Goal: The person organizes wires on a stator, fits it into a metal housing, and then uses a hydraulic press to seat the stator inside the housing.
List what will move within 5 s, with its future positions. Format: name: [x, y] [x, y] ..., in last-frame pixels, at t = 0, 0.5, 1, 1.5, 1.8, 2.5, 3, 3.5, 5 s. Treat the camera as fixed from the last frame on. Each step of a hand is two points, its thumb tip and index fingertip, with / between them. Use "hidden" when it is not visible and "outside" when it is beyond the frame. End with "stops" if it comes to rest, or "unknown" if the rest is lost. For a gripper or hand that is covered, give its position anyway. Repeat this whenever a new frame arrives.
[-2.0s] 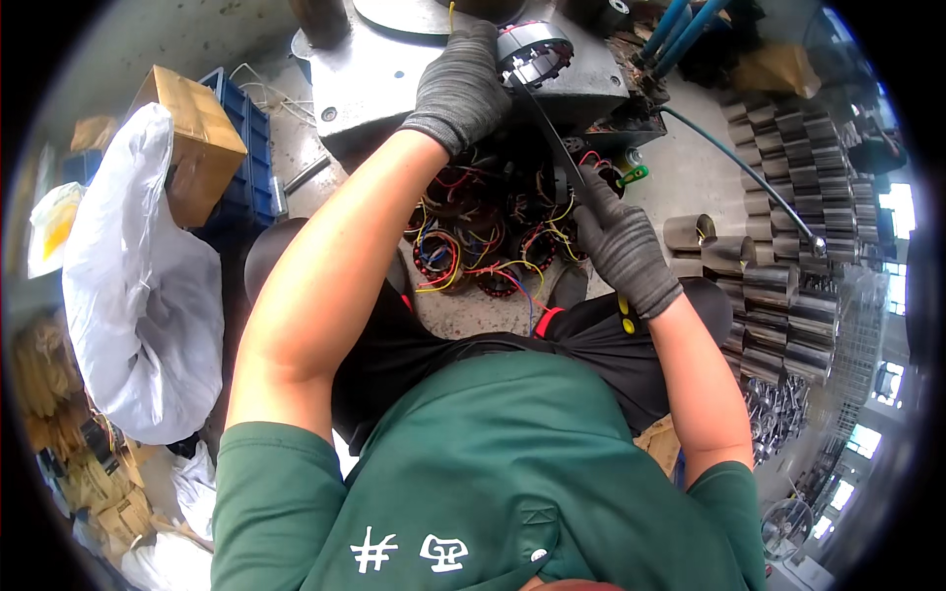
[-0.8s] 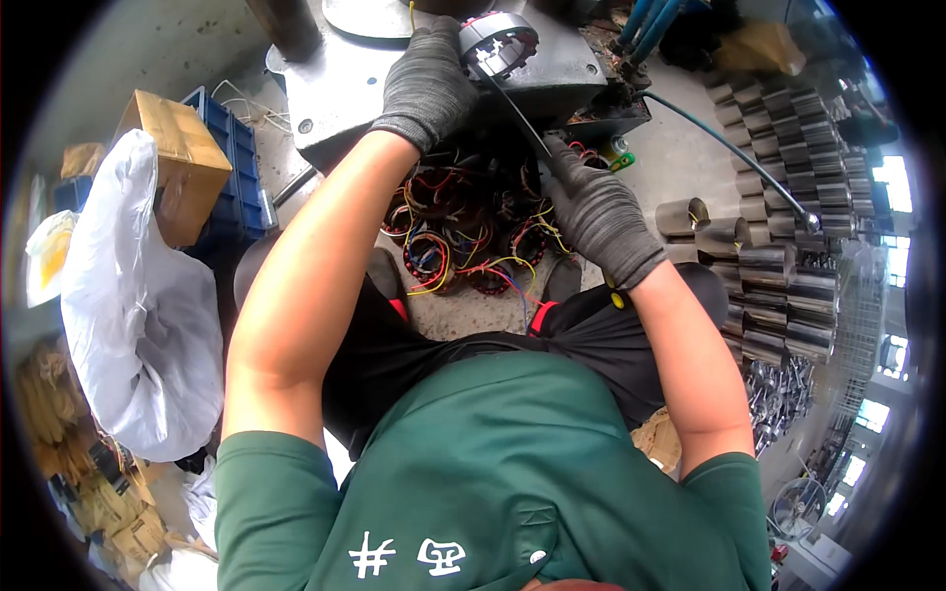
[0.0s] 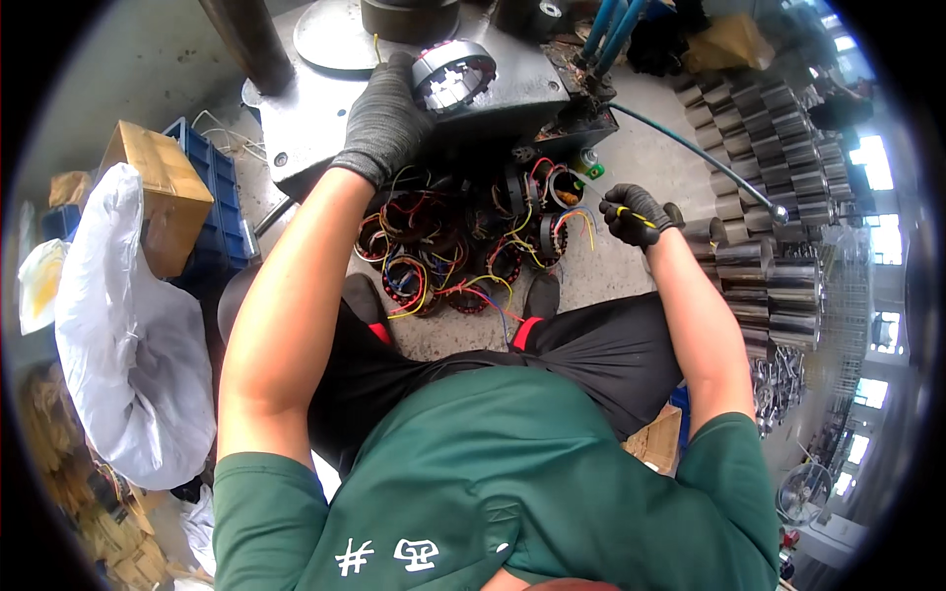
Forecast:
ring-shaped stator with red windings and colored wires: [452, 77] [445, 82] [464, 99] [477, 99] [479, 108] [500, 109] [513, 123] [526, 131] [526, 155]
left hand: [429, 103]/[414, 67] [432, 111]/[407, 67] [437, 108]/[444, 73] [476, 128]/[446, 60] [454, 97]/[454, 78] [444, 81]/[462, 91] [493, 120]/[490, 95] [484, 126]/[473, 76] [509, 123]/[492, 96]
right hand: [609, 192]/[608, 198] [617, 165]/[604, 171] [582, 115]/[569, 100] [503, 155]/[535, 88] [504, 158]/[535, 92] [529, 113]/[533, 85] [525, 135]/[497, 129] [542, 129]/[490, 148] [603, 114]/[513, 108]

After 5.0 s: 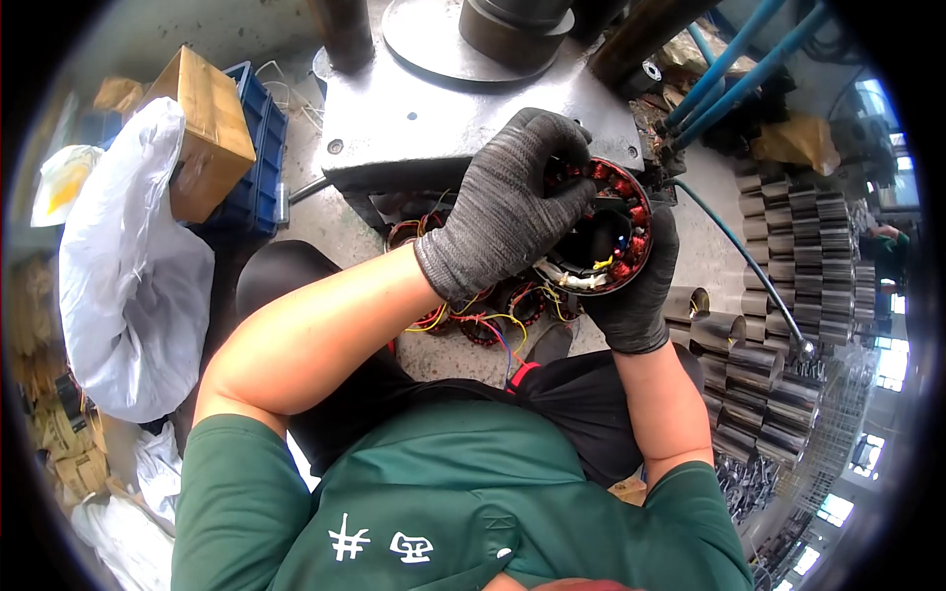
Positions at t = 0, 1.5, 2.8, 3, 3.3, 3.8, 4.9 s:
ring-shaped stator with red windings and colored wires: [591, 226] [571, 238] [605, 203] [604, 207] [591, 166] [561, 62] [563, 133]
left hand: [586, 188]/[578, 155] [559, 193]/[568, 171] [574, 277]/[599, 189] [568, 266]/[606, 195] [568, 255]/[572, 178] [516, 80]/[553, 82] [523, 156]/[542, 68]
right hand: [679, 207]/[591, 170] [647, 208]/[567, 178] [675, 187]/[614, 155] [685, 183]/[610, 154] [664, 146]/[623, 143] [624, 102]/[627, 90] [742, 229]/[716, 194]

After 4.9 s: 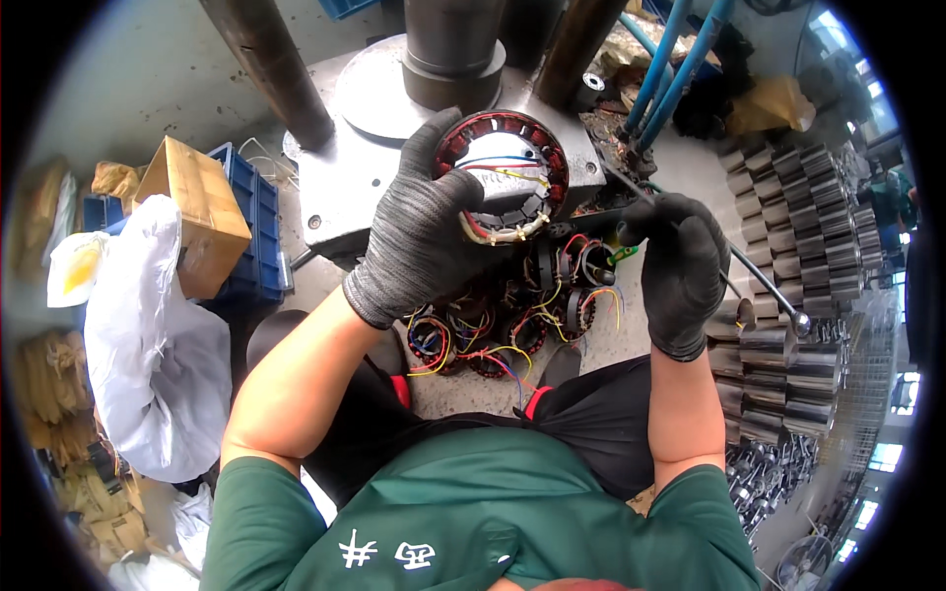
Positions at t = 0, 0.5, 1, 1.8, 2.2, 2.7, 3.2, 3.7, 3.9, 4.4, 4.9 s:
ring-shaped stator with red windings and colored wires: [501, 176] [513, 187] [510, 197] [518, 200] [512, 194] [507, 189] [489, 175] [498, 179] stops
thin metal rod: [668, 222] [628, 261] [610, 250] [663, 240] [646, 258] [630, 269] [614, 246] [629, 261] [616, 263] [600, 250] [625, 267]
left hand: [471, 205]/[468, 121] [521, 231]/[520, 189] [528, 251]/[492, 206] [511, 228]/[498, 148] [524, 244]/[517, 198] [519, 239]/[492, 200] [510, 246]/[474, 191] [511, 235]/[477, 195] [516, 233]/[482, 193] [512, 247]/[474, 196] [517, 230]/[484, 194]
right hand: [695, 223]/[661, 195] [610, 242]/[596, 231] [605, 236]/[591, 221] [668, 237]/[643, 220] [634, 248]/[613, 241] [609, 250]/[593, 246] [605, 247]/[588, 233] [614, 249]/[596, 240] [602, 252]/[589, 242] [589, 245]/[579, 229] [614, 255]/[594, 249]

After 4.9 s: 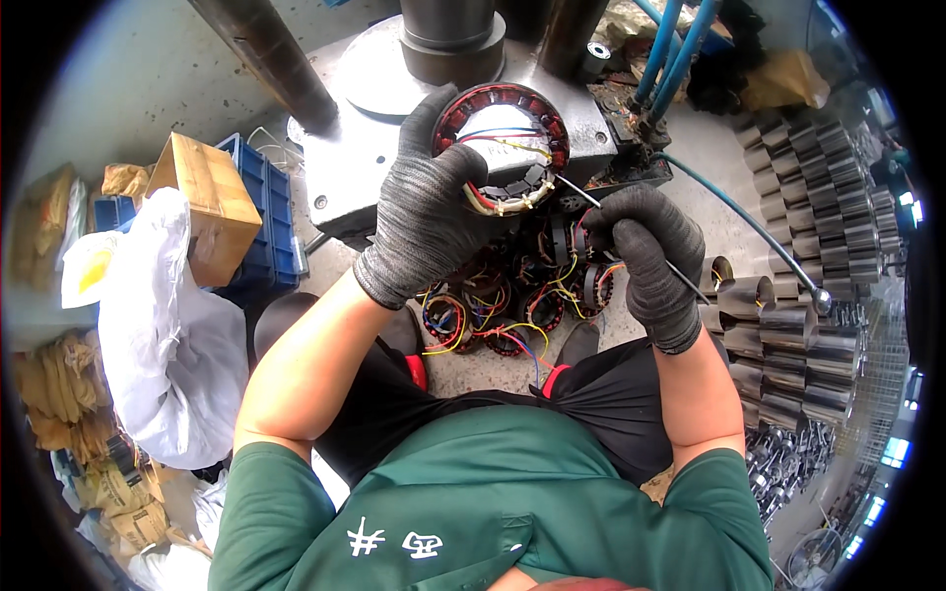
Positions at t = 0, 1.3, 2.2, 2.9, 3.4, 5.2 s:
ring-shaped stator with red windings and colored wires: [500, 148] [498, 148] [491, 150] [491, 143] [500, 148] [547, 217]
thin metal rod: [634, 235] [638, 232] [613, 226] [619, 247] [640, 232] [625, 237]
left hand: [522, 201]/[485, 165] [520, 203]/[486, 163] [524, 206]/[480, 166] [517, 196]/[478, 157] [498, 192]/[486, 145] [546, 271]/[540, 213]
right hand: [622, 222]/[602, 217] [628, 222]/[609, 215] [596, 214]/[583, 207] [605, 241]/[592, 227] [628, 228]/[606, 220] [599, 235]/[591, 213]

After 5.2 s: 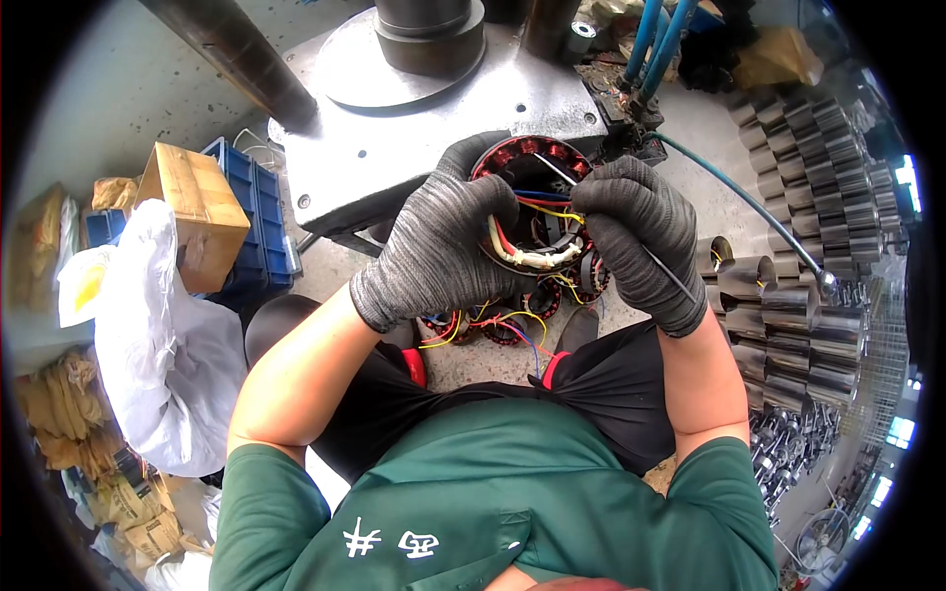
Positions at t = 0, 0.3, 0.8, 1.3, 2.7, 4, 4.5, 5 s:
ring-shaped stator with red windings and colored wires: [534, 204] [536, 205] [533, 212] [531, 209] [543, 232] [537, 251] [541, 267] [539, 239]
thin metal rod: [618, 222] [638, 215] [611, 218] [656, 188] [638, 196] [653, 212] [637, 223] [678, 211]
left hand: [536, 260]/[526, 200] [517, 255]/[518, 208] [534, 279]/[519, 209] [517, 259]/[514, 205] [521, 252]/[545, 196] [521, 266]/[551, 198] [527, 284]/[559, 224] [518, 250]/[537, 183]
right hand: [590, 221]/[580, 198] [612, 216]/[597, 200] [591, 216]/[580, 200] [670, 184]/[637, 168] [645, 188]/[613, 184] [624, 214]/[608, 226] [608, 231]/[595, 235] [676, 204]/[643, 204]

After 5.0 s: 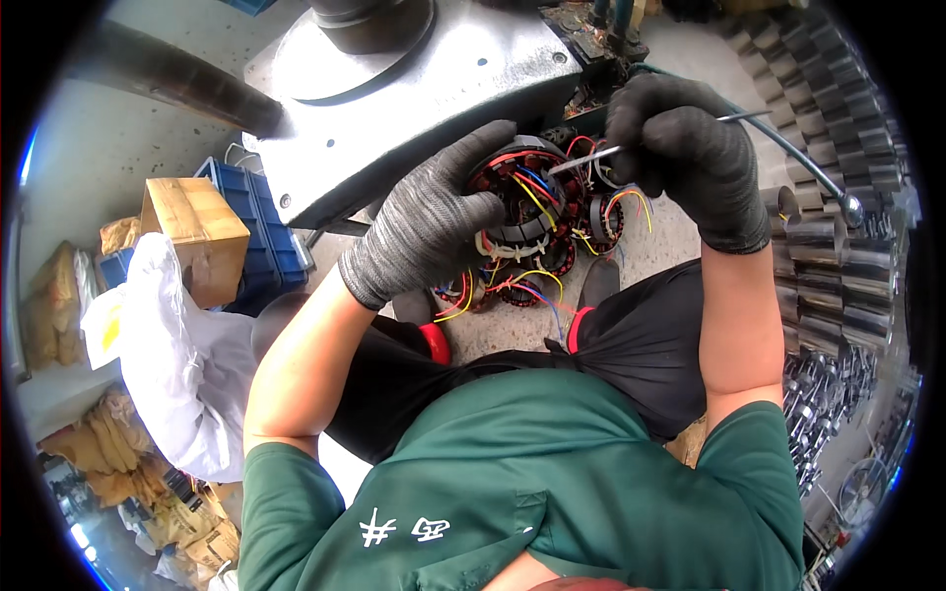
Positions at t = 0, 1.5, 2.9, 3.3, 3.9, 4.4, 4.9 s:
ring-shaped stator with red windings and colored wires: [517, 194] [483, 151] [456, 109] outside outside outside outside
thin metal rod: [658, 136] [595, 164] hidden [594, 58] [608, 46] hidden hidden
left hand: [494, 208]/[506, 134] [510, 217]/[469, 160] [485, 188]/[433, 126] outside outside outside outside
right hand: [652, 128]/[615, 134] [571, 144]/[556, 128] [585, 65]/[524, 64] [585, 42]/[565, 36] [580, 20]/[559, 16] [554, 31]/[550, 23] [531, 43]/[529, 28]

